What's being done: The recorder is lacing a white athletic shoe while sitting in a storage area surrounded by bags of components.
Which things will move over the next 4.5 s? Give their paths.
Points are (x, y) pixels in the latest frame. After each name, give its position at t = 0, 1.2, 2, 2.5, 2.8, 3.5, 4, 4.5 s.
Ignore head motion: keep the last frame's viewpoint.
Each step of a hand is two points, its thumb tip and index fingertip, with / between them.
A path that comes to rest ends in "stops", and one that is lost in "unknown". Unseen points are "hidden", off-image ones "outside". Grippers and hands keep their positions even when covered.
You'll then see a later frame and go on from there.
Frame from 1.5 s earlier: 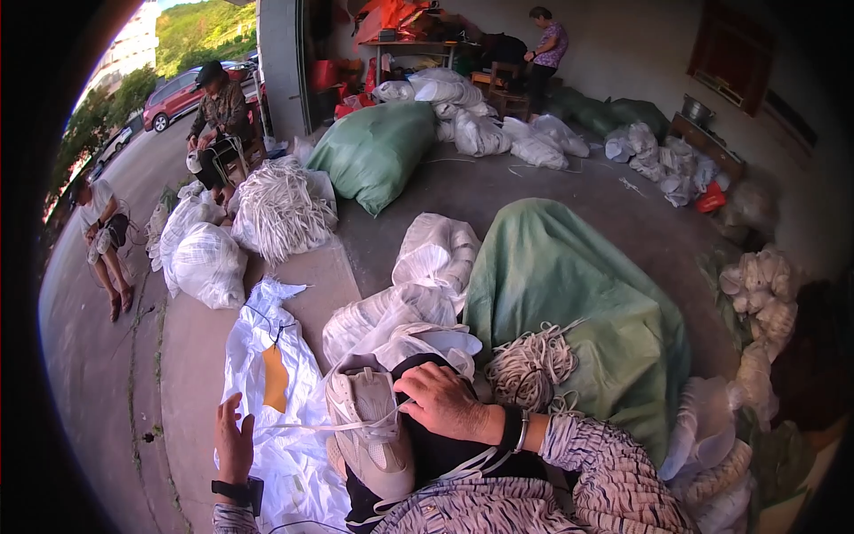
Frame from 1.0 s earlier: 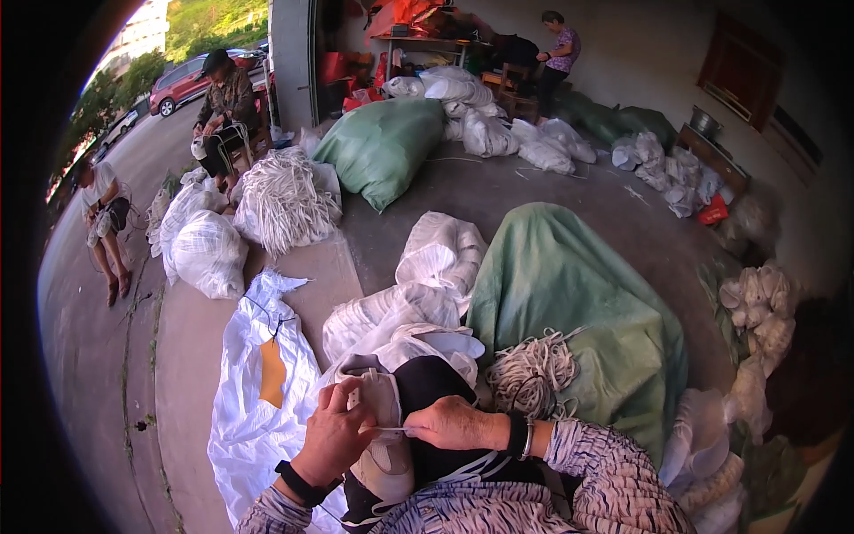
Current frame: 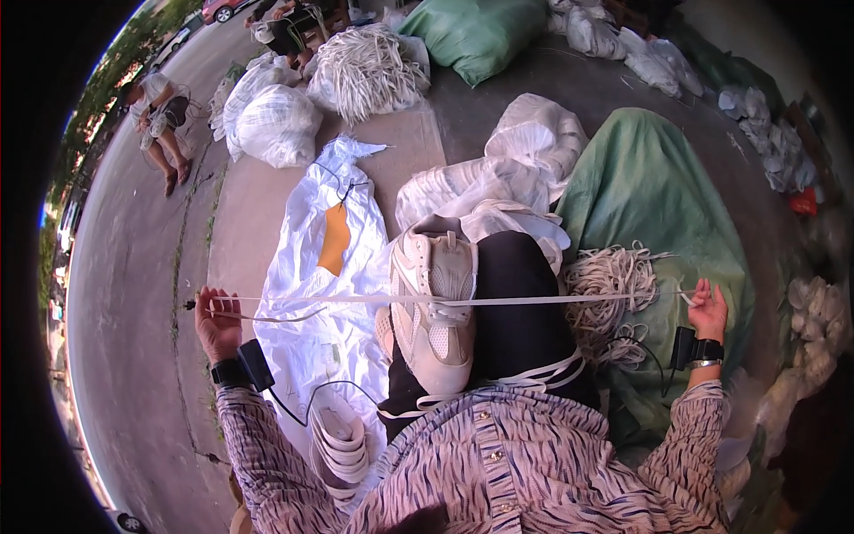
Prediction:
white flat shoelace: (438, 300) (448, 307) (439, 303) (439, 308) (438, 308) (436, 313) (441, 313) (451, 312)
left hand: (196, 294)/(203, 290) (412, 311)/(411, 323) (415, 289)/(415, 302) (415, 287)/(431, 275) (408, 304)/(421, 290) (413, 300)/(438, 276) (446, 252)/(443, 241) (448, 269)/(445, 262)
right hand: (716, 280)/(705, 278) (479, 293)/(486, 290) (484, 289)/(480, 286) (463, 289)/(456, 281) (472, 302)/(461, 289) (465, 297)/(465, 287) (478, 303)/(475, 297) (466, 278)/(466, 270)

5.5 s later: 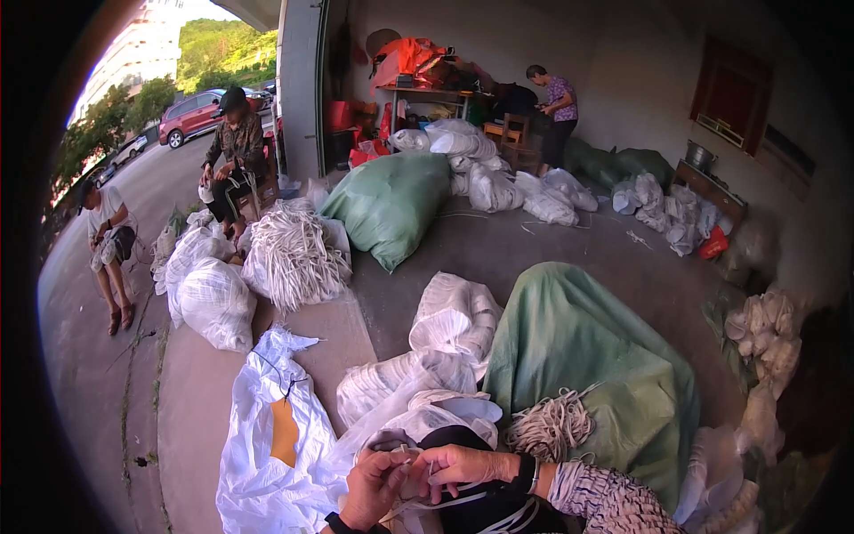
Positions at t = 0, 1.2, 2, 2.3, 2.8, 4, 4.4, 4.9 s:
white athletic shoe: (403, 491) (407, 486) (409, 489) (409, 490) (403, 473) stops
white flat shoelace: (414, 499) (419, 499) (421, 499) (422, 500) (432, 486) (418, 466) stops
right hand: (429, 481)/(413, 477) (423, 473)/(411, 474) (423, 477)/(410, 474) (424, 481)/(419, 482) (531, 210)/(541, 188) (458, 491)/(484, 490) stops

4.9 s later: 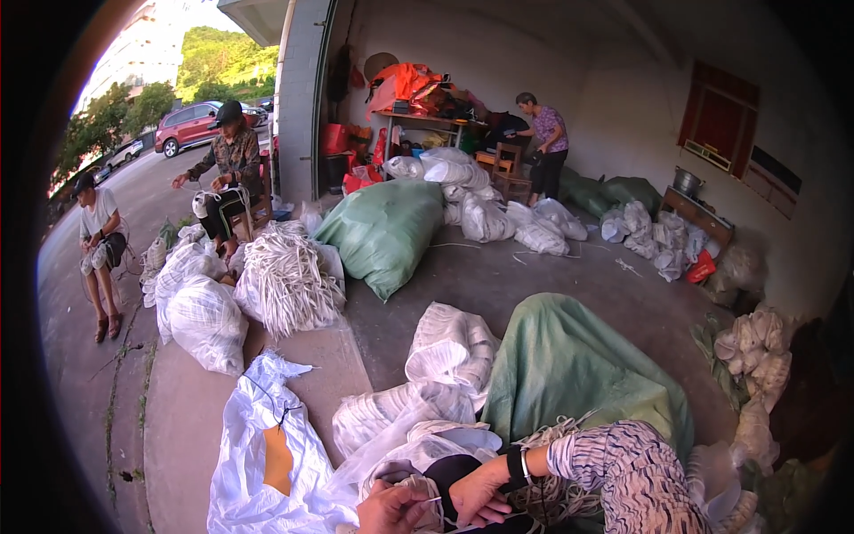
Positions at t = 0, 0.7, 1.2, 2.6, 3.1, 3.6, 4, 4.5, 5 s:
white athletic shoe: (415, 505) outside outside outside outside outside outside outside outside
white flat shoelace: (427, 502) (433, 529) (426, 533) outside outside outside (435, 533) (405, 521) (426, 527)
left hand: (422, 504)/(422, 497) (406, 491)/(406, 494) (396, 484)/(400, 489) (402, 489)/(407, 490) (403, 488)/(409, 477) outside/(467, 526) (371, 487)/(392, 493) (257, 505)/(270, 503) outside/(399, 533)
right hand: (467, 522)/(491, 522) (461, 519)/(481, 525) (469, 484)/(471, 487) (443, 488)/(434, 490) (423, 506)/(422, 524) (471, 524)/outside (496, 495)/(487, 506) (546, 415)/(537, 421) (441, 511)/(441, 516)

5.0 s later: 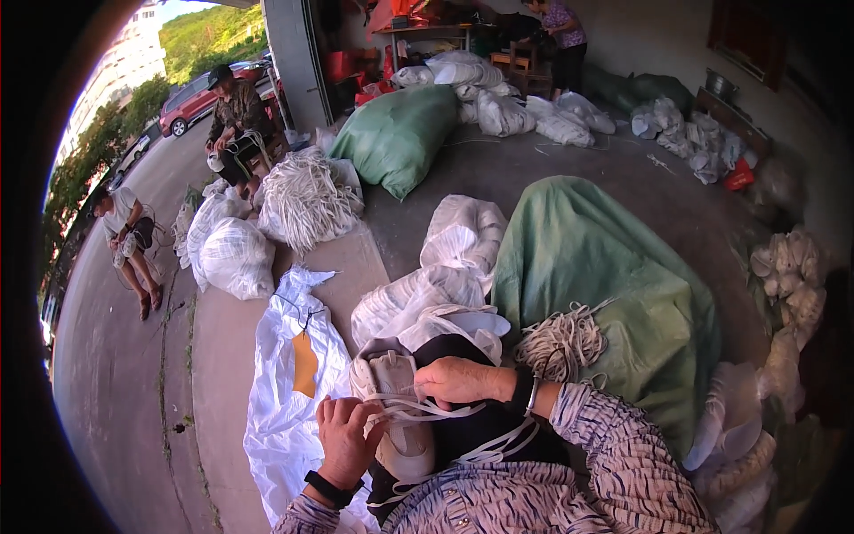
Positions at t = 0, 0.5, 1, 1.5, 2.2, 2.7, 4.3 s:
white flat shoelace: (407, 406) (406, 394) (411, 390) (418, 391) (415, 399) (413, 403) (405, 396)
left hand: (383, 426)/(378, 411) (376, 420)/(378, 413) (375, 389)/(374, 384) (377, 412)/(374, 398) (386, 409)/(382, 399) (385, 404)/(379, 396) (393, 396)/(391, 399)
right hand: (422, 388)/(425, 396) (423, 396)/(426, 393) (446, 375)/(447, 383) (520, 347)/(519, 352) (426, 381)/(424, 379) (419, 389)/(424, 399) (425, 394)/(426, 400)

